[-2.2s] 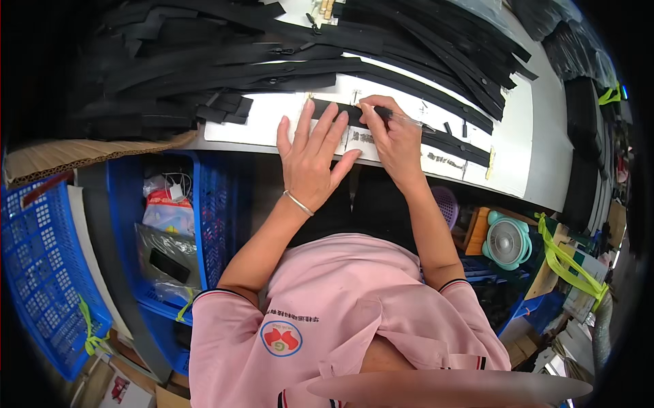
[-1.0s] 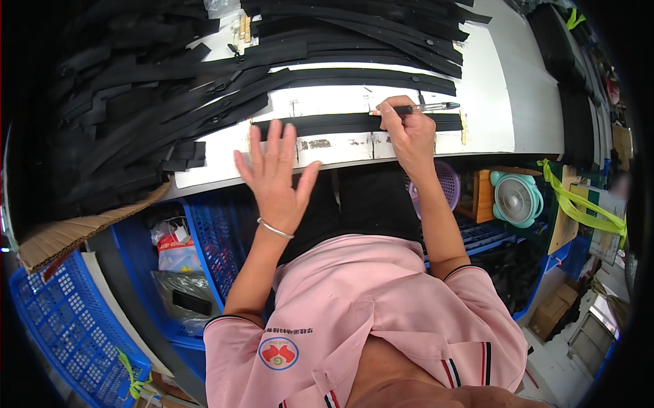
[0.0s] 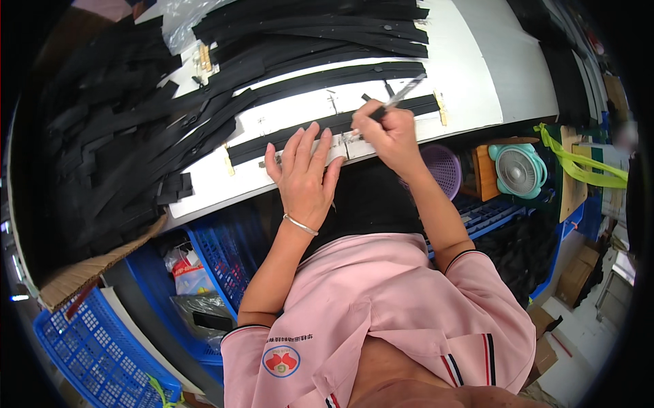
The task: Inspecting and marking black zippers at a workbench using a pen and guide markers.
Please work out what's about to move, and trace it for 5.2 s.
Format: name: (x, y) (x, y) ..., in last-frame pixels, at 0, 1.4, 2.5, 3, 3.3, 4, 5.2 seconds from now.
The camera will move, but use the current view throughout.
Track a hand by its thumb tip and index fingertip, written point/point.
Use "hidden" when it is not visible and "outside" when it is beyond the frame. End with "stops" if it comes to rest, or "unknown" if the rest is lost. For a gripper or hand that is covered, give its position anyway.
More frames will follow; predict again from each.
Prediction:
clear marking pen with black grip: (390, 103) (435, 93) (459, 100) (437, 136) (404, 163) (440, 144) (315, 119)
black zipper: hidden hidden (153, 168) (266, 143) (292, 142) (333, 127) (332, 124)
left hand: (336, 161)/(328, 133) (393, 117)/(396, 108) (243, 136)/(237, 123) (353, 109)/(353, 98) (351, 119)/(358, 106) (241, 164)/(216, 145) (297, 172)/(266, 144)
right hand: (359, 117)/(357, 125) (410, 102)/(409, 107) (432, 90)/(425, 89) (413, 101)/(414, 86) (394, 140)/(398, 116) (433, 125)/(438, 107) (280, 129)/(280, 124)

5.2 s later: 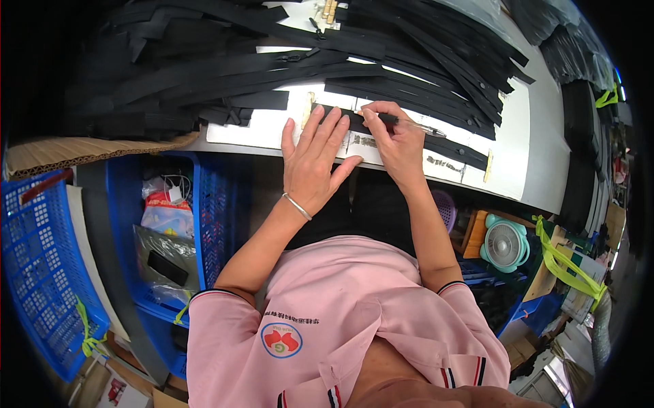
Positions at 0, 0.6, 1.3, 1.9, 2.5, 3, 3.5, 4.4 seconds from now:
clear marking pen with black grip: (401, 122) (399, 124) (463, 145) (452, 143) (443, 142) (498, 157) (489, 154) (495, 167)
left hand: (354, 159)/(345, 119) (354, 159)/(344, 120) (350, 158)/(341, 121) (404, 172)/(407, 135) (397, 167)/(406, 138) (395, 165)/(402, 136) (453, 157)/(458, 151) (416, 125)/(425, 112)
right hand: (366, 113)/(365, 109) (365, 120)/(363, 122) (432, 128)/(430, 129) (424, 129)/(425, 135) (424, 138)/(421, 142) (478, 145)/(473, 146) (471, 143)/(467, 144) (478, 148)/(472, 147)

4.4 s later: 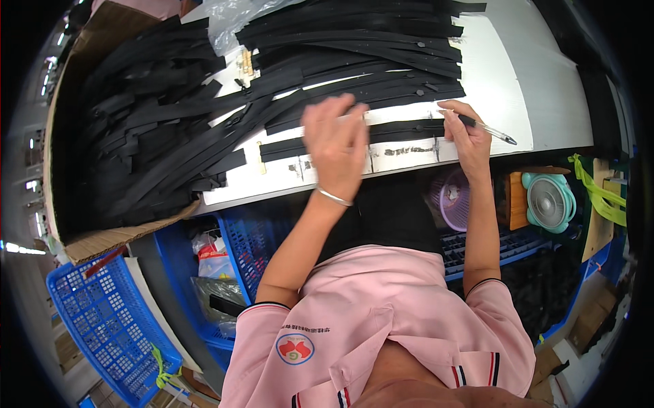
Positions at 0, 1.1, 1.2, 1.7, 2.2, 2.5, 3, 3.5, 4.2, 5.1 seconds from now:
clear marking pen with black grip: (477, 124) (461, 156) (459, 159) (468, 169) (399, 148) (346, 130) (337, 135) (342, 136) (411, 125) (408, 129)
black zipper: hidden (340, 148) (360, 141) (365, 136) stops
left hand: (362, 124)/(362, 108) (386, 168)/(380, 128) (379, 172)/(372, 132) (319, 179)/(296, 149) (323, 177)/(297, 146) (327, 178)/(297, 146) (328, 178)/(295, 146) (324, 178)/(296, 146) (321, 178)/(293, 147) (368, 172)/(359, 142)
right hand: (448, 113)/(441, 114) (423, 156)/(432, 135) (440, 152)/(450, 132) (461, 142)/(465, 129) (355, 136)/(349, 125) (313, 137)/(314, 134) (311, 139)/(312, 136) (312, 150)/(313, 151) (380, 120)/(380, 124) (377, 128)/(380, 136)

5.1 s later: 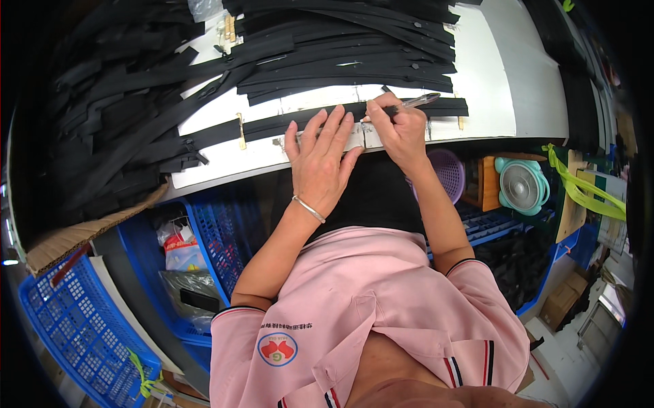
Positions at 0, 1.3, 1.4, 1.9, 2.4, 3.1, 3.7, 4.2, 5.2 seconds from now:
clear marking pen with black grip: (402, 107) (460, 105) (457, 105) (460, 108) (467, 105) (453, 146) (417, 125) (409, 151) (416, 104)
left hand: (356, 150)/(349, 118) (412, 116)/(414, 110) (412, 116)/(414, 110) unknown
right hand: (371, 104)/(371, 113) (434, 93)/(430, 100) (433, 93)/(430, 100) (435, 100)/(432, 108) (440, 98)/(434, 105) (453, 131)/(432, 137) (418, 121)/(401, 119) (403, 156)/(398, 145) (398, 110)/(399, 81)

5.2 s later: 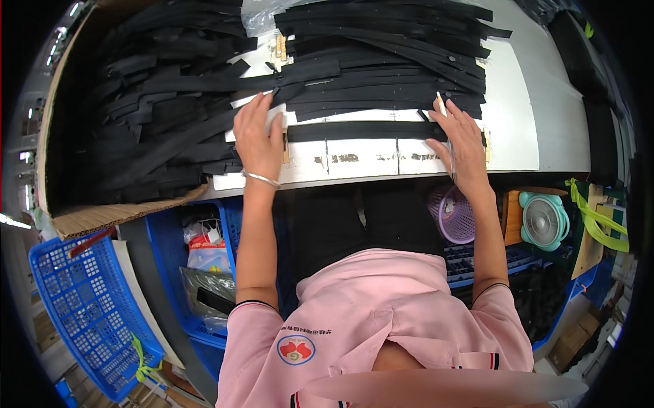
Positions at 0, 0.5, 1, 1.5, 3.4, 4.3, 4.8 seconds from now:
clear marking pen with black grip: (448, 135) (448, 110) (436, 180) (448, 178) (486, 176) (380, 116) (377, 127)
black zipper: (386, 130) (385, 106) (391, 113) stops
black zipper: hidden (199, 150) (334, 143) (346, 146) (386, 135) stops
left hand: (278, 114)/(272, 97) (293, 107)/(299, 97) (409, 144)/(416, 130) (419, 149)/(436, 115) (334, 176)/(315, 143) unknown
right hand: (431, 140)/(434, 112) (428, 114)/(433, 85) (423, 171)/(426, 152) (433, 171)/(440, 150) (474, 162)/(480, 144) (345, 130)/(348, 125) (344, 133)/(344, 130)

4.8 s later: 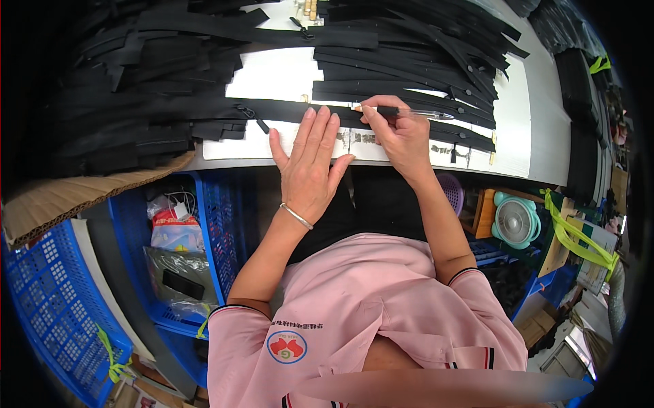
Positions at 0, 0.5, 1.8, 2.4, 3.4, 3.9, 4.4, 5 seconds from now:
clear marking pen with black grip: (403, 112) (398, 114) (455, 122) (449, 127) (495, 141) (491, 138) (494, 140) (500, 148)
right hand: (366, 112)/(364, 109) (363, 122)/(362, 120) (427, 115)/(426, 118) (425, 128)/(425, 129) (473, 130)/(473, 130) (470, 129)/(471, 129) (473, 136)/(470, 138) (478, 139)/(476, 140)

